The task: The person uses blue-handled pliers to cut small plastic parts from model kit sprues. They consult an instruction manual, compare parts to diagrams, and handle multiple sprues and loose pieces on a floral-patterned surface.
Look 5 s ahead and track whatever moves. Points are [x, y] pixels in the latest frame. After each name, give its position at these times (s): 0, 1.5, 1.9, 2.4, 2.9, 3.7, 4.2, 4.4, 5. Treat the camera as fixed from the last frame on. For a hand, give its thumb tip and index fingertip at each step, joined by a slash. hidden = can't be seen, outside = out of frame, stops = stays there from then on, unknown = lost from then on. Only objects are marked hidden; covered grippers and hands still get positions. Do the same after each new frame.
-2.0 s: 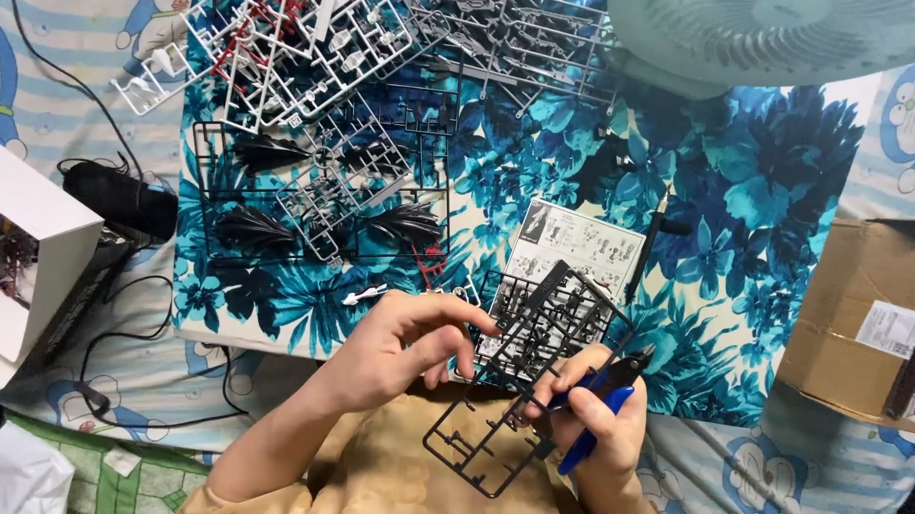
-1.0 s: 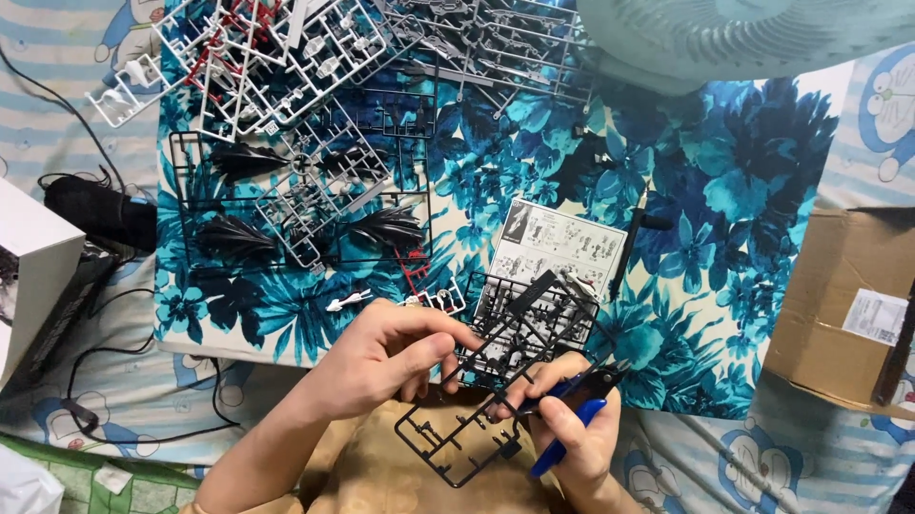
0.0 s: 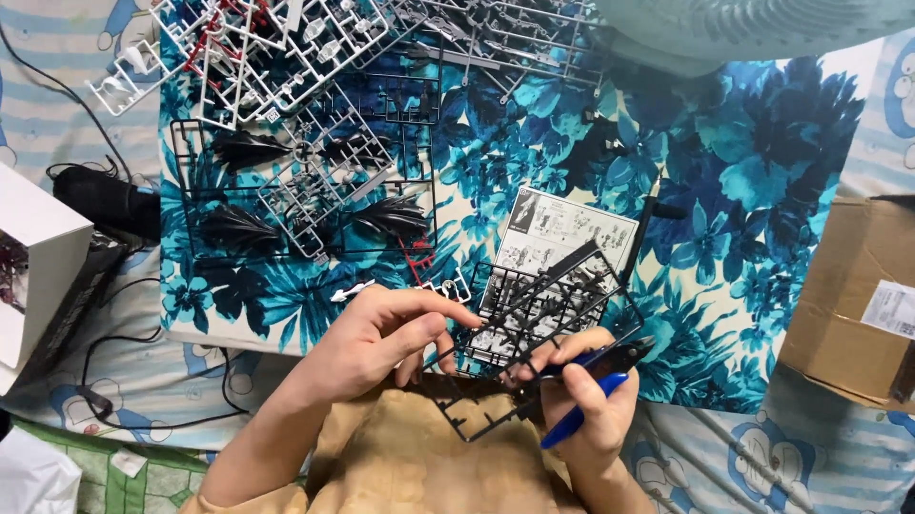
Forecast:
blue-handled pliers: [595, 381] [597, 367] [598, 368] [600, 368] [603, 368] [745, 303] [696, 301] [689, 305] [709, 304]
small black sprue: [526, 340] [554, 311] [552, 314] [553, 314] [549, 310] [690, 331] [693, 307] [685, 302] [695, 311]
small white sprue: [445, 291] [445, 291] [445, 291] [445, 291] [445, 291] [432, 304] [354, 290] [259, 288] [264, 302]
left hand: [443, 317]/[477, 325] [447, 323]/[477, 323] [446, 323]/[476, 324] [447, 319]/[477, 324] [439, 319]/[467, 324] [424, 316]/[436, 288] [364, 306]/[348, 275] [279, 301]/[254, 266] [277, 309]/[283, 281]
right hand: [566, 368]/[560, 362] [583, 348]/[581, 334] [584, 349]/[579, 338] [582, 351]/[579, 338] [586, 354]/[575, 331] [731, 295]/[766, 270] [676, 289]/[711, 268] [667, 283]/[692, 268] [447, 327]/[456, 298]

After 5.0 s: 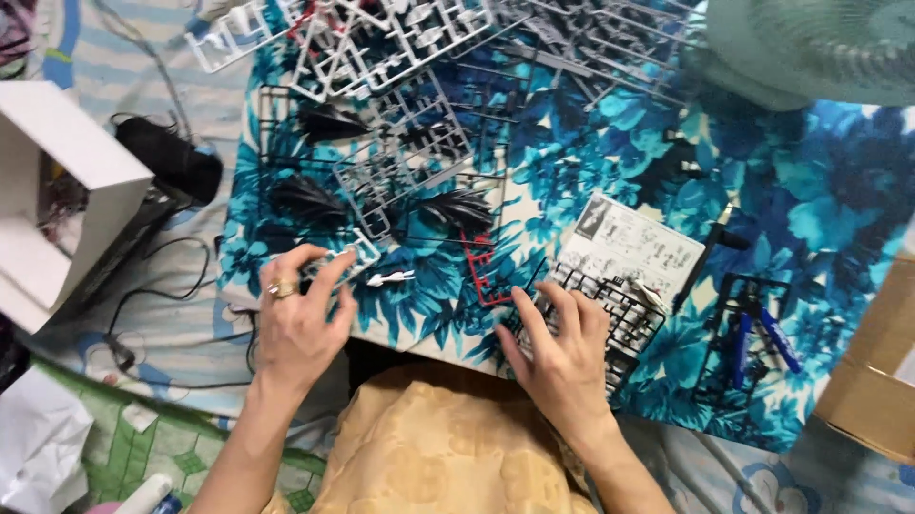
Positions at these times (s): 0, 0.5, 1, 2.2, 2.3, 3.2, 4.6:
black sprue with dense grid: [589, 326] [582, 321] [585, 339] [597, 371] [596, 372] [601, 375] [588, 380]
white, red and black model limb: [389, 278] [409, 277] [469, 299] [596, 267] [597, 267] [584, 256] [589, 254]
white, red and black model limb: [650, 297] [650, 297] [650, 297] [650, 297] [650, 297] [623, 283] [622, 282]
left hand: [337, 280]/[351, 253] [405, 295]/[404, 276] [463, 300]/[458, 284] [599, 290]/[597, 257] [603, 285]/[605, 254] [565, 267]/[585, 245] [478, 282]/[483, 293]
right hand: [501, 321]/[517, 293] [582, 348]/[626, 298] [638, 353]/[651, 320] [645, 390]/[657, 335] [637, 378]/[646, 325] [658, 286]/[654, 261] [638, 365]/[655, 357]

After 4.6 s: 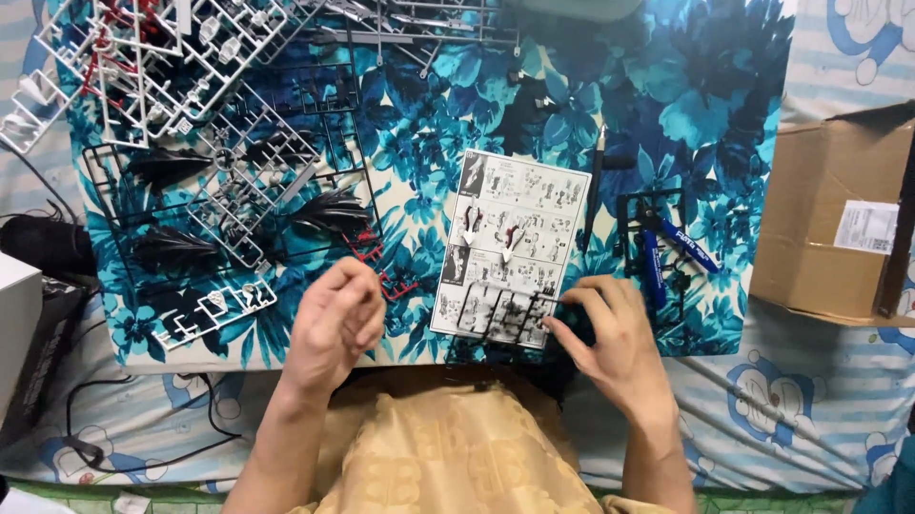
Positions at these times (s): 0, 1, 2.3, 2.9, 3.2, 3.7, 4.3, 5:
black sprue with dense grid: [503, 343] [298, 237] [301, 215] stops
white, red and black model limb: [473, 220] [473, 220] [487, 247] [487, 256] [482, 232] [482, 223] [465, 221] [465, 221]
white, red and black model limb: [512, 236] [512, 236] [531, 249] [536, 256] [564, 230] [584, 233] stops
left hand: [358, 281]/[371, 290] [251, 258]/[233, 229] [477, 260]/[487, 243] [474, 269]/[487, 253] [480, 256]/[479, 238] [482, 234]/[480, 228] [489, 316]/[484, 297] [505, 348]/[506, 317]
right hand: [552, 313]/[565, 300] [553, 280]/[574, 251] [545, 274]/[547, 250] [559, 278]/[553, 256] [565, 253]/[573, 236] [590, 256]/[594, 241] [665, 249]/[689, 233] [646, 276]/[670, 258]

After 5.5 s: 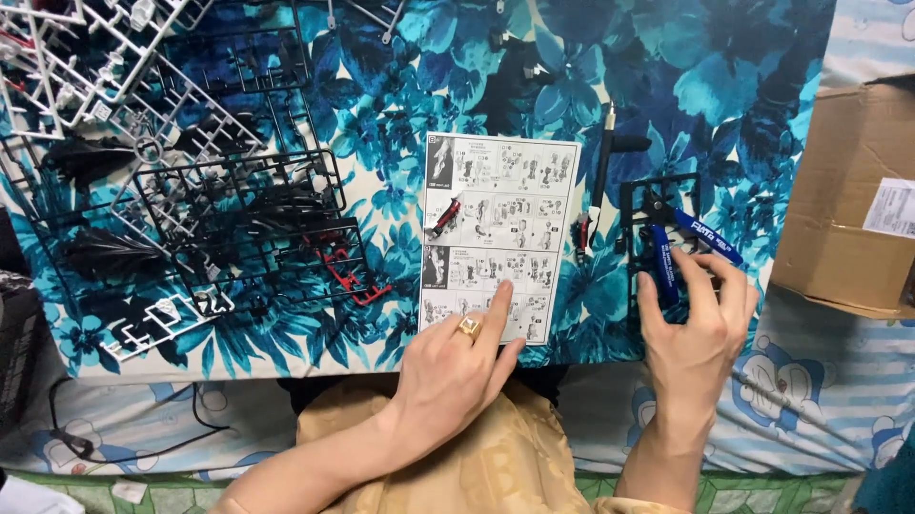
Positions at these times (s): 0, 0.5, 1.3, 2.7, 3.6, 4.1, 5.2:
blue-handled pliers: [678, 243] [678, 243] [691, 236] [696, 280] [695, 282] [686, 276] [685, 276]
left hand: [524, 339]/[509, 283] [514, 311]/[511, 272] [513, 316]/[514, 278] [496, 320]/[503, 297] [496, 309]/[498, 284] [498, 302]/[499, 272] [498, 322]/[505, 301]
right hand: [647, 274]/[675, 252] [645, 277]/[669, 260] [678, 249]/[721, 210] [649, 272]/[705, 247] [655, 260]/[694, 246] [656, 253]/[688, 237] [662, 256]/[686, 238]

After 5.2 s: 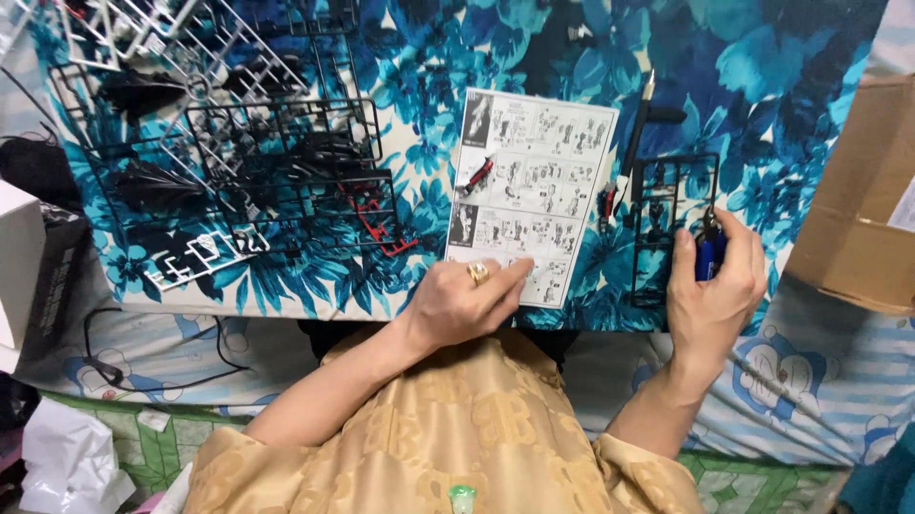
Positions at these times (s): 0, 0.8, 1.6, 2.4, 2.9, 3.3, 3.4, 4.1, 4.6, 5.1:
blue-handled pliers: [708, 251] [713, 249] [715, 247] [714, 246] [714, 243] [714, 243] [713, 244] [716, 244] [765, 259] [770, 137]
small black sprue: [672, 230] [683, 230] [681, 227] [682, 228] [686, 226] [686, 227] [686, 225] [686, 225] [706, 234] [688, 106]
instruction sheet: [530, 197] [528, 187] [531, 174] [535, 169] [537, 165] [537, 166] [539, 165] [538, 165] [533, 167] [531, 170]
left hand: [521, 281]/[529, 261] [520, 284]/[536, 261] [524, 269]/[533, 248] [529, 247]/[540, 213] [529, 243]/[534, 209] [527, 242]/[533, 210] [527, 240]/[533, 208] [529, 247]/[532, 220] [516, 253]/[525, 232] [513, 261]/[522, 234]
right hand: [688, 229]/[713, 214] [702, 228]/[724, 212] [705, 226]/[725, 211] [702, 222]/[726, 210] [707, 224]/[726, 211] [706, 223]/[726, 211] [708, 223]/[726, 210] [707, 223]/[726, 210] [747, 233]/[755, 219] [734, 103]/[742, 80]

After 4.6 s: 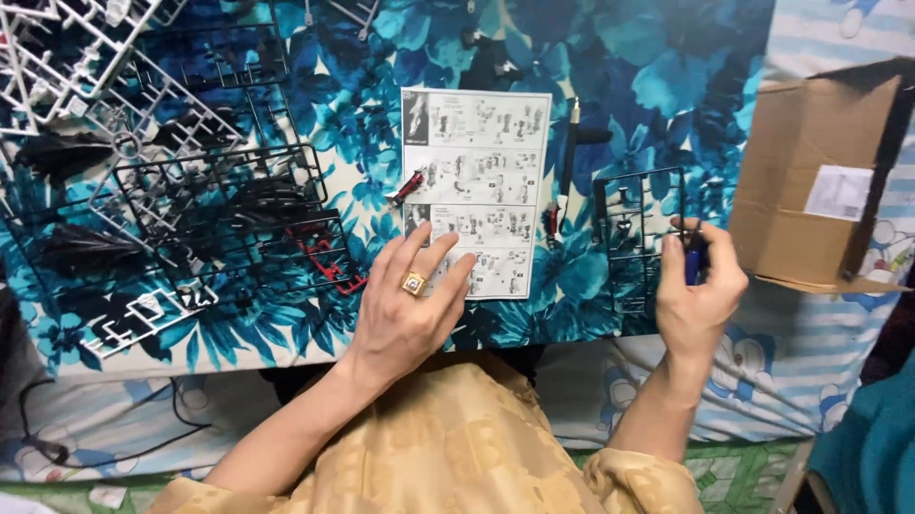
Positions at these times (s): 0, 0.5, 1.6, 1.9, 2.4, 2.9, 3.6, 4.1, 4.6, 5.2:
blue-handled pliers: [693, 260] [673, 155] [659, 188] [662, 243] [665, 242] [657, 240] [654, 237] [651, 237] [654, 241] [643, 257]
small black sprue: [642, 240] [604, 129] [487, 100] stops
left hand: [465, 279]/[471, 258] [464, 287]/[470, 260] [464, 284]/[468, 258] [464, 282]/[468, 251] [464, 277]/[473, 245] [488, 276]/[484, 234] [493, 271]/[477, 235] [490, 269]/[482, 233] [479, 273]/[477, 252] outside/[473, 480]
right hand: [675, 237]/[680, 223] [639, 127]/[643, 105] [631, 161]/[630, 151] [650, 227]/[631, 216] [678, 233]/[662, 209] [663, 232]/[646, 204] [660, 232]/[639, 203] [659, 232]/[637, 204] [660, 232]/[643, 205] [607, 244]/[596, 233]

